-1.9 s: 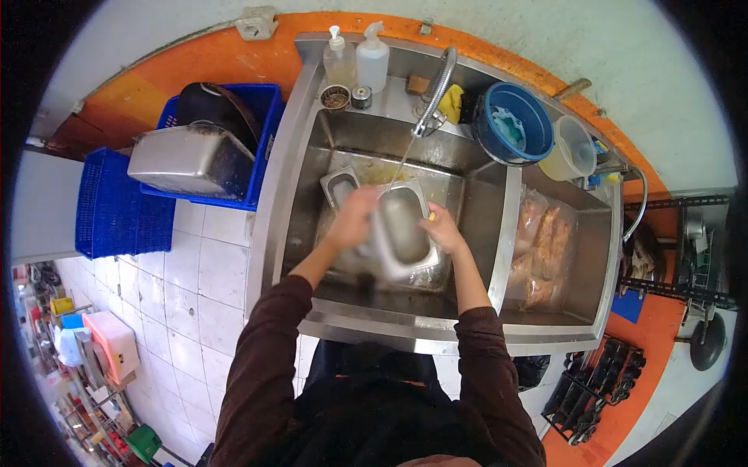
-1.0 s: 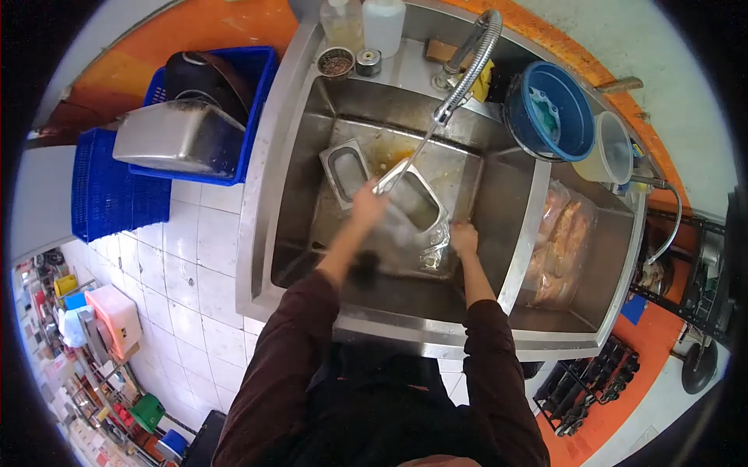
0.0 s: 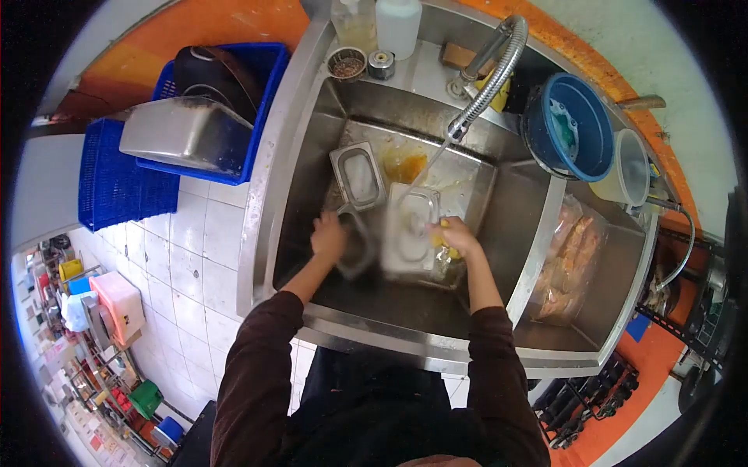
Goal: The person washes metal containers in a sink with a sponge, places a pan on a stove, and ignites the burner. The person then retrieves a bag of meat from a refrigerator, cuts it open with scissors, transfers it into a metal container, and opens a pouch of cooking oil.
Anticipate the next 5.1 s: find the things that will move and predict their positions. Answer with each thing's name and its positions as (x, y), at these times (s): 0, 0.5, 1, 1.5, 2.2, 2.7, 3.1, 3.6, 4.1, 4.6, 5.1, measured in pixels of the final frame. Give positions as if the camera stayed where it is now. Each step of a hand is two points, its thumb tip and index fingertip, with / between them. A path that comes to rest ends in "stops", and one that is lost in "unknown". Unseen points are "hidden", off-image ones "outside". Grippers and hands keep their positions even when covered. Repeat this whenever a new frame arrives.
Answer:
larger deep steel container: (352, 243) (325, 234) stops
steel container lid: (411, 230) (368, 239) (381, 222) (393, 210) (353, 236) (319, 239) (316, 233) stops
yellow sponge: (444, 237) hidden hidden hidden hidden hidden (493, 177) (565, 134) (479, 179) (394, 225) (409, 211)
small dark ladle: hidden hidden hidden hidden hidden hidden (408, 209) (418, 211) (397, 228) (364, 254) (357, 254)
left hand: (346, 227)/(335, 215) (370, 234)/(370, 213) (377, 221)/(386, 225) (360, 222)/(365, 213) (312, 231)/(309, 225) (315, 253)/(312, 236) (377, 267)/(375, 267) (403, 235)/(401, 236) (375, 227)/(378, 235) (387, 219)/(390, 239) (383, 226)/(390, 227)
right hand: (426, 227)/(433, 233) (372, 223)/(372, 197) (387, 215)/(388, 213) (412, 235)/(419, 237) (385, 246)/(390, 243) (390, 253)/(393, 250) (491, 185)/(504, 169) (567, 134)/(567, 124) (381, 206)/(371, 199) (401, 218)/(399, 211) (385, 204)/(389, 204)

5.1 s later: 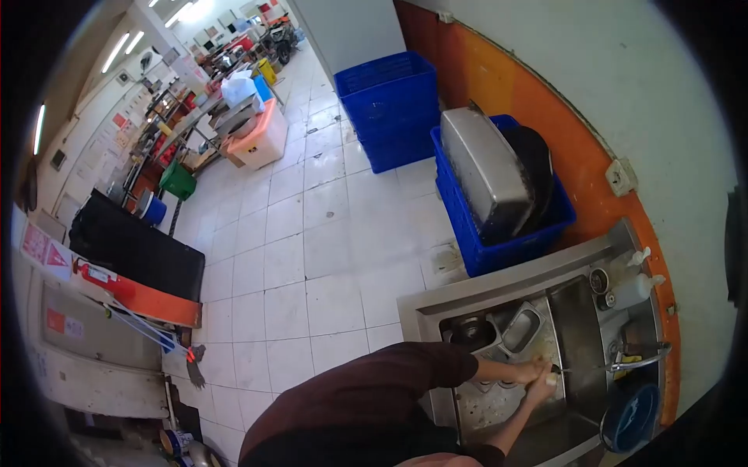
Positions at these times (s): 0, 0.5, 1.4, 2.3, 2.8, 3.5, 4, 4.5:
steel container lid: (498, 375) (498, 375) (498, 375) (497, 395) (497, 405) (527, 348) (551, 376) (531, 367)
yellow sponge: (550, 378) (549, 389) hidden hidden (500, 441) hidden hidden (527, 357)
small dark ladle: (554, 370) (569, 374) (541, 368) (522, 333) stops
left hand: (551, 371)/(544, 375) (553, 373)/(543, 386) (540, 378)/(535, 389) (513, 373)/(511, 371) (507, 378)/(501, 371) (520, 340)/(516, 343) (536, 398)/(541, 379) (510, 371)/(523, 362)
right hand: (549, 363)/(545, 365) (570, 388)/(570, 388) (533, 376)/(532, 377) (495, 375)/(500, 375) (512, 426)/(515, 425) (537, 356)/(545, 353) (547, 401)/(539, 398) (539, 373)/(546, 372)

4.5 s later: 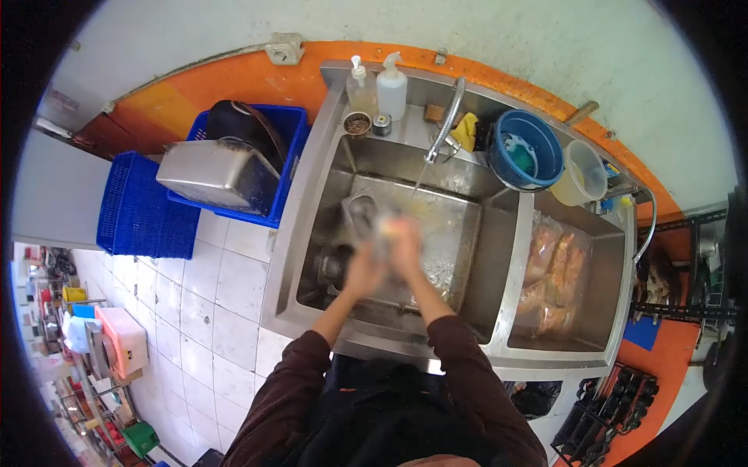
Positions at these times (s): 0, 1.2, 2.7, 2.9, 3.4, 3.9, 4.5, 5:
larger deep steel container: (335, 266) (335, 266) (335, 266) (335, 266) (335, 266) (337, 259) (340, 249) (355, 263)
steel container lid: (381, 239) (354, 261) (348, 264) (348, 264) (348, 264) (359, 256) (378, 278) (408, 269)
yellow sponge: (387, 229) hidden hidden (503, 176) (527, 153) stops
dark metal spoon: hidden (402, 240) (416, 227) (405, 247) (388, 232) (399, 244) hidden hidden
left hand: (377, 260)/(376, 242) (337, 272)/(328, 274) (407, 236)/(407, 237) (401, 208)/(404, 215) (383, 216)/(396, 216) (343, 256)/(335, 252) (368, 255)/(362, 263) (366, 261)/(359, 257)
right hand: (390, 236)/(393, 228) (399, 257)/(402, 258) (410, 218)/(420, 221) (487, 161)/(495, 173) (385, 208)/(382, 215) (398, 248)/(395, 253) (381, 273)/(385, 272) (408, 260)/(413, 271)

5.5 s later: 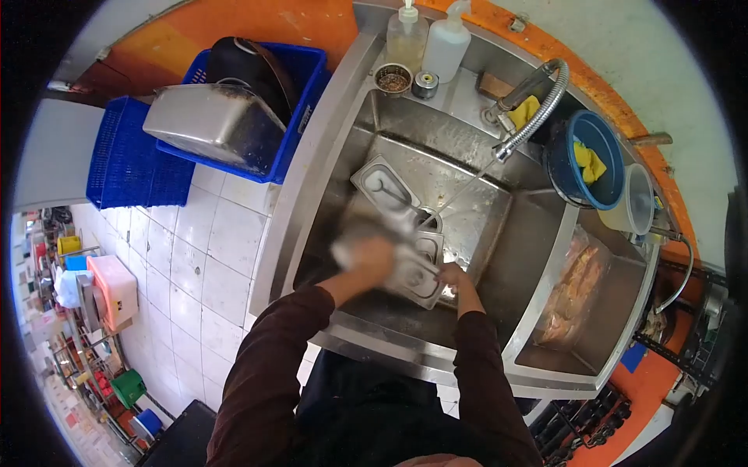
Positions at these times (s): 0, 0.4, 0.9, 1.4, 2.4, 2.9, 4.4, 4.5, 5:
larger deep steel container: (366, 241) (408, 245) (411, 245) (421, 232) (425, 223) (385, 222) (447, 256) (438, 253) (457, 248)
left hand: (383, 256)/(381, 253) (399, 232)/(388, 235) (402, 214)/(395, 215) (434, 264)/(443, 252) (425, 206)/(423, 199) (349, 218)/(355, 215) (439, 213)/(435, 203) (420, 213)/(416, 204) (426, 190)/(429, 190)
right hand: (432, 281)/(435, 272) (434, 235)/(430, 234) (423, 214)/(425, 214) (460, 228)/(454, 224) (450, 194)/(445, 193) (431, 206)/(422, 207) (477, 251)/(484, 257) (460, 227)/(466, 225) (465, 192)/(461, 191)

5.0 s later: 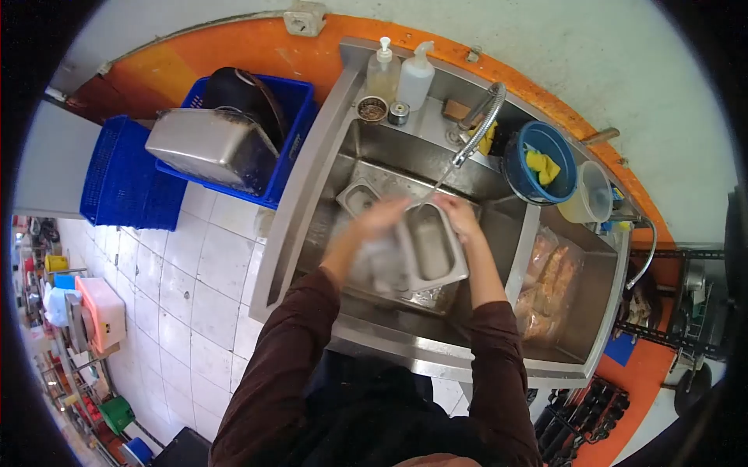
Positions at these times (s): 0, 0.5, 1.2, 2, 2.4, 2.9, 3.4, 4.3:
larger deep steel container: (430, 243) (430, 224) (373, 231) (379, 204) (346, 242) (343, 244) (316, 243) (282, 263)
small narrow steel container: (359, 200) (359, 200) (359, 200) (359, 200) (366, 200) (375, 209) (379, 255) (434, 224)
left hand: (402, 199)/(405, 201) (394, 208)/(399, 214) (349, 202)/(351, 208) (379, 223)/(383, 221) (362, 279)/(353, 281) (356, 280)/(348, 286) (321, 274)/(312, 287) (275, 293)/(281, 298)
right hand: (434, 197)/(430, 198) (406, 205)/(405, 202) (391, 226)/(398, 219) (403, 248)/(403, 247) (378, 206)/(378, 198) (378, 239)/(380, 231) (390, 244)/(391, 242) (460, 248)/(440, 244)

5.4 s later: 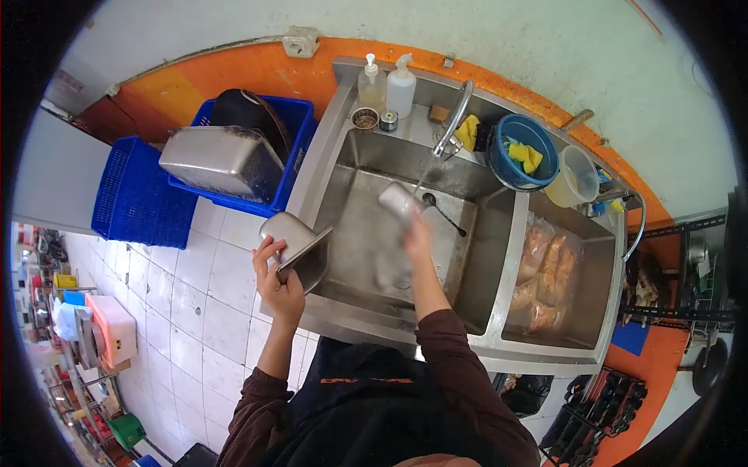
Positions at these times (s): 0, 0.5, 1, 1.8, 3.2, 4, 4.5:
larger deep steel container: (296, 249) (298, 244) (297, 247) (297, 258) (268, 291) (279, 284) hidden
small narrow steel container: (401, 204) (410, 233) (402, 193) (410, 197) (392, 199) (400, 230) (391, 264)
left hand: (284, 272)/(290, 262) (285, 265)/(291, 254) (283, 267)/(288, 252) (284, 266)/(290, 250) (252, 298)/(252, 277) (262, 288)/(265, 270) unknown
right hand: (415, 207)/(409, 209) (446, 231)/(431, 226) (439, 201)/(421, 200) (403, 230)/(399, 223) (436, 210)/(418, 204) (406, 260)/(400, 252) (405, 292)/(395, 286)

